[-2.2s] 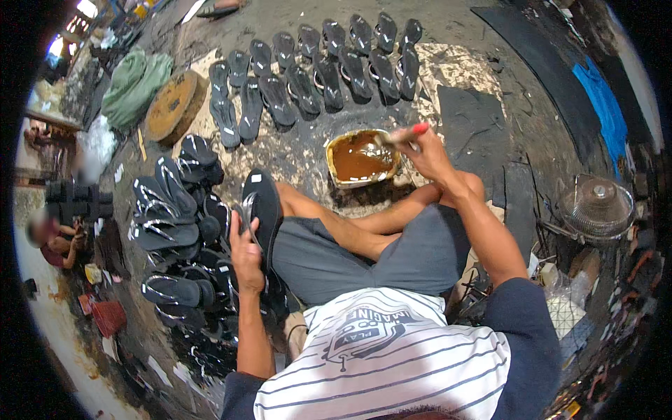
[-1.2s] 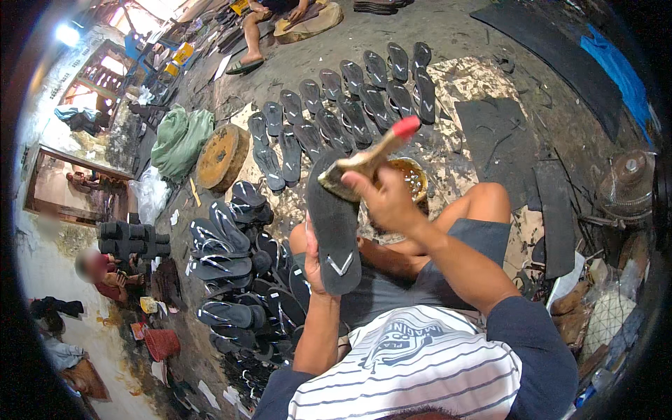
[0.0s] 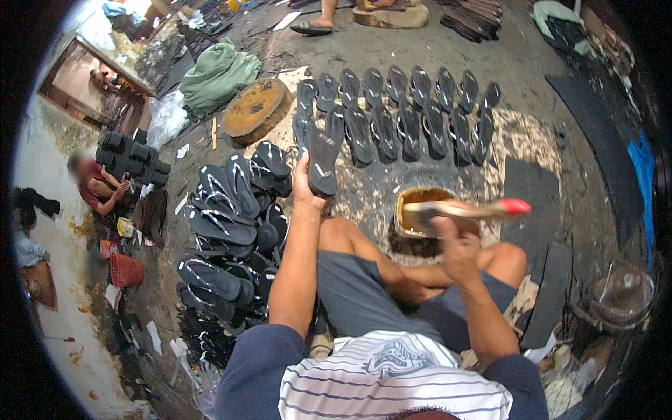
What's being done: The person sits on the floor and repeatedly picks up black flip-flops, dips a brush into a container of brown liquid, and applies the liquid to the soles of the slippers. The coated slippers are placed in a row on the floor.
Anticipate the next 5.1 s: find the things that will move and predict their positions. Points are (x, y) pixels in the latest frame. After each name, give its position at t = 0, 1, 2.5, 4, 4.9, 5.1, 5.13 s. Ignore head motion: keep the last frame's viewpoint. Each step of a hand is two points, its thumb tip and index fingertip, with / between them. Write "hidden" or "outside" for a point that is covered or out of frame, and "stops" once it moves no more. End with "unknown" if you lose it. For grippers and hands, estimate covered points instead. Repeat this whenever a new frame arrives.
wooden brush with red tip: (462, 212) (508, 191) (475, 146) (535, 235) (500, 189) (438, 191) (436, 194)
black flip-flop: (323, 160) (309, 95) stops
black flip-flop: (223, 228) (217, 224) (389, 237) (330, 139) (332, 88) stops
black flip-flop: (210, 277) (210, 277) (210, 277) (210, 277) (212, 271) (211, 254) (218, 254)
left hand: (302, 153)/(324, 151) (224, 216)/(204, 213) (364, 241)/(378, 217) (316, 131)/(327, 129) (202, 270)/(186, 265) (204, 280)/(201, 268) (205, 280)/(203, 268)
right hand: (437, 225)/(436, 212) (491, 192)/(489, 192) (444, 165)/(443, 153) (513, 235)/(521, 223) (476, 192)/(473, 191) (435, 201)/(441, 196) (430, 203)/(436, 198)

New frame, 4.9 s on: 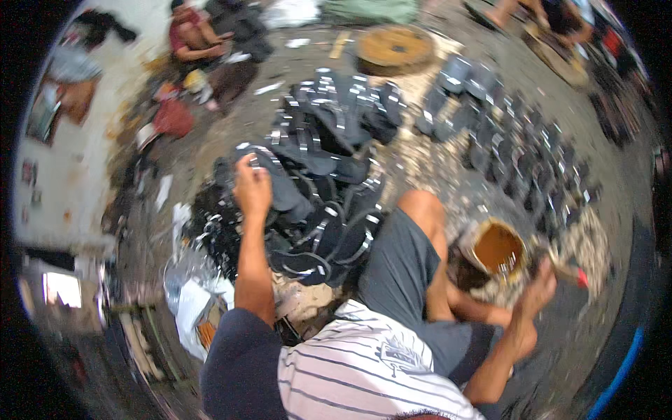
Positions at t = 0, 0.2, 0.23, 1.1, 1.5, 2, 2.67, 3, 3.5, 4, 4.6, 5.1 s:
wooden brush with red tip: (560, 270) (513, 234) (509, 235) (501, 245) (551, 248) (474, 286) (525, 278) (560, 319) (564, 286) (508, 241) (578, 264) (574, 202)
black flip-flop: (269, 176) (281, 161) (289, 164) (454, 228) (454, 233) (467, 190) (475, 163) (492, 96) stops
black flip-flop: hidden hidden hidden hidden hidden hidden (331, 129) (331, 129) (307, 134) (435, 203) (461, 224) (492, 268)
left hand: (262, 170)/(248, 157) (262, 182)/(266, 169) (264, 183)/(269, 170) (446, 212)/(474, 229) (440, 222)/(471, 227) (451, 182)/(483, 185) (465, 150)/(486, 165) (479, 95)/(487, 104) (321, 103)/(300, 107) (393, 184)/(392, 156) (433, 208)/(445, 186) (455, 242)/(473, 223)
right hand: (544, 258)/(539, 254) (506, 240)/(511, 239) (501, 239)/(506, 238) (484, 245)/(499, 232) (534, 244)/(540, 231) (456, 285)/(467, 273) (499, 277)/(506, 265) (551, 308)/(552, 303) (554, 281)/(550, 282) (500, 251)/(507, 245) (568, 248)/(565, 241) (545, 211)/(554, 203)

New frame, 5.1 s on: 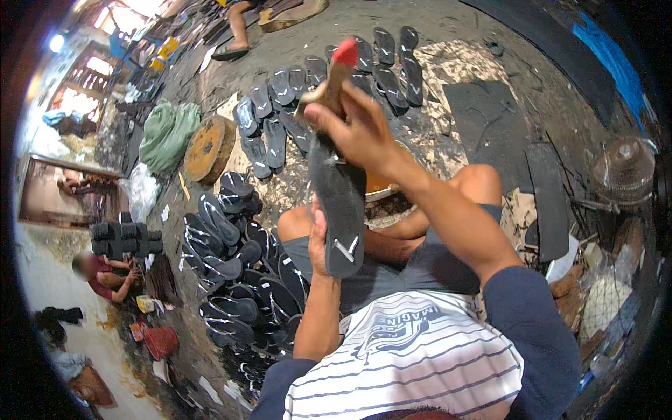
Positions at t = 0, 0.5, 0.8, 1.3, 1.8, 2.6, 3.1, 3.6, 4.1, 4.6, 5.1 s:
wooden brush with red tip: (333, 86) (323, 131) (344, 226) (361, 179) (470, 130) (393, 144) (438, 131) (355, 183) (370, 91) (338, 214) (450, 138)
black flip-flop: (338, 199) (305, 196) (292, 169) (307, 148) (303, 71) stops
black flip-flop: hidden hidden (190, 234) (190, 234) (183, 233) (178, 232) (263, 205) (339, 193) (329, 206) (309, 161) (315, 120)
left hand: (310, 215)/(315, 188) (277, 207)/(294, 176) (273, 182)/(272, 158) (288, 155)/(305, 143) (297, 103)/(306, 101) (187, 243)/(185, 239) (276, 227)/(267, 209) (313, 205)/(321, 179) (297, 218)/(319, 192) (288, 185)/(297, 159) (305, 123)/(316, 119)
right hand: (319, 124)/(324, 109) (315, 158)/(310, 141) (327, 250)/(321, 235) (352, 198)/(345, 182) (452, 140)/(458, 135) (391, 153)/(393, 144) (432, 141)/(433, 135) (342, 192)/(338, 176) (349, 117)/(347, 105) (335, 220)/(324, 208) (425, 153)/(428, 142)

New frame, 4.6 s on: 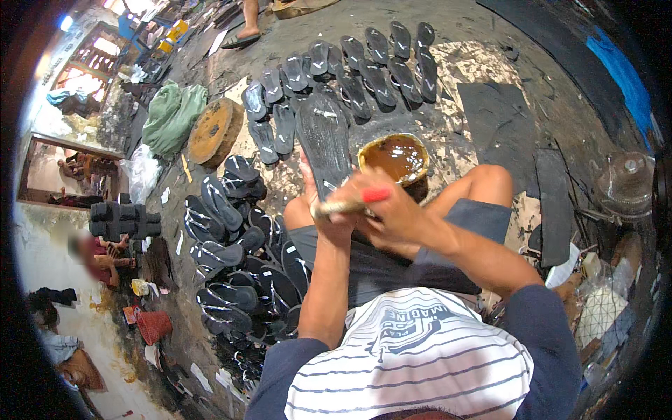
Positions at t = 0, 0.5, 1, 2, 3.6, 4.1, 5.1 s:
wooden brush with red tip: (350, 204) (465, 134) (502, 135) (427, 148) (376, 206) (357, 222) (478, 131)
black flip-flop: (323, 147) (327, 110) (339, 49) stops
black flip-flop: hidden hidden hidden (288, 207) (315, 161) (315, 149) (362, 43)
left hand: (297, 172)/(308, 146) (315, 112)/(326, 108) (322, 91)/(323, 89) (305, 226)/(286, 207) (291, 170)/(319, 146) (287, 154)/(319, 136) (295, 106)/(302, 109)
right hand: (345, 210)/(335, 197) (439, 147)/(441, 136) (483, 135)/(486, 135) (432, 145)/(434, 135) (360, 219)/(354, 200) (352, 232)/(345, 216) (456, 141)/(461, 141)

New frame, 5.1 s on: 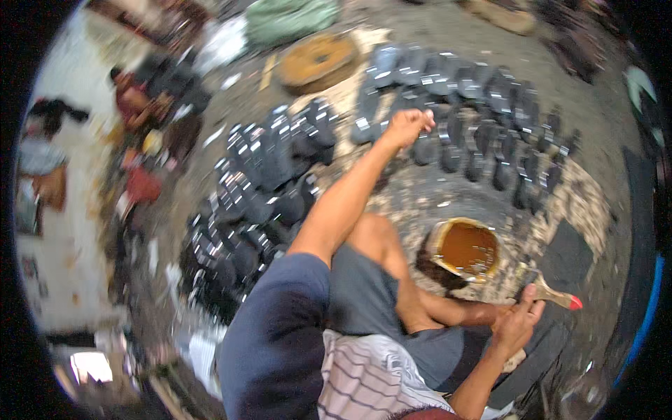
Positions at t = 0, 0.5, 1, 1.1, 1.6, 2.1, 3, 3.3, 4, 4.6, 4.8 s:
wooden brush with red tip: (546, 292) (485, 235) (540, 260) (572, 264) (489, 282) (527, 246) (508, 318) (564, 356) (551, 284) (514, 246) (556, 262)
black flip-flop: (277, 147) (275, 140) (335, 205) (353, 225) (425, 276) (422, 278) (458, 194) (525, 150) (541, 117) stops
black flip-flop: hidden hidden (290, 142) (290, 142) (290, 142) (290, 142) (290, 142) (290, 142) (289, 134) (358, 224) (355, 220)
left hand: (421, 113)/(423, 120) (277, 143)/(275, 137) (336, 224)/(338, 198) (337, 225)/(351, 196) (403, 272)/(430, 251) (378, 273)/(422, 262) (452, 177)/(470, 177) (524, 134)/(532, 141) (294, 121)/(282, 113) (345, 244)/(345, 214) (347, 232)/(353, 205)
right hand: (526, 285)/(528, 282) (478, 241)/(482, 236) (526, 270)/(534, 261) (553, 261)/(551, 252) (466, 291)/(483, 273) (508, 262)/(523, 247) (477, 322)/(495, 306) (559, 350)/(564, 338) (529, 280)/(533, 280) (494, 255)/(502, 246) (537, 259)/(540, 255)

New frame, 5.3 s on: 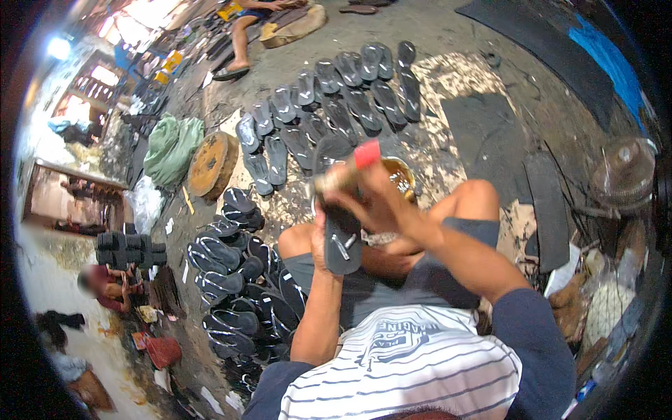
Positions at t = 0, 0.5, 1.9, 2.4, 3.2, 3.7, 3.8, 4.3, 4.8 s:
wooden brush with red tip: (344, 172) (328, 130) (512, 148) (466, 135) (403, 155) (319, 171) (339, 209) (367, 121) (332, 239)
black flip-flop: (338, 205) (330, 207) (389, 57) stops
black flip-flop: (239, 202) (239, 202) (239, 202) (237, 202) (282, 230) (317, 219) (319, 207) (332, 221) (289, 185)
left hand: (315, 212)/(328, 190) (297, 214)/(319, 188) (371, 85)/(375, 87) (235, 202)/(223, 201) (292, 254)/(281, 238) (291, 212)/(318, 197) (297, 209)/(325, 196) (302, 229)/(323, 206) (272, 197)/(285, 170)
right hand: (331, 187)/(329, 168) (329, 145)/(325, 132) (496, 148)/(499, 143) (446, 141)/(450, 136) (394, 173)/(393, 162) (318, 186)/(313, 170) (328, 222)/(321, 207) (345, 145)/(341, 131) (332, 251)/(316, 235)

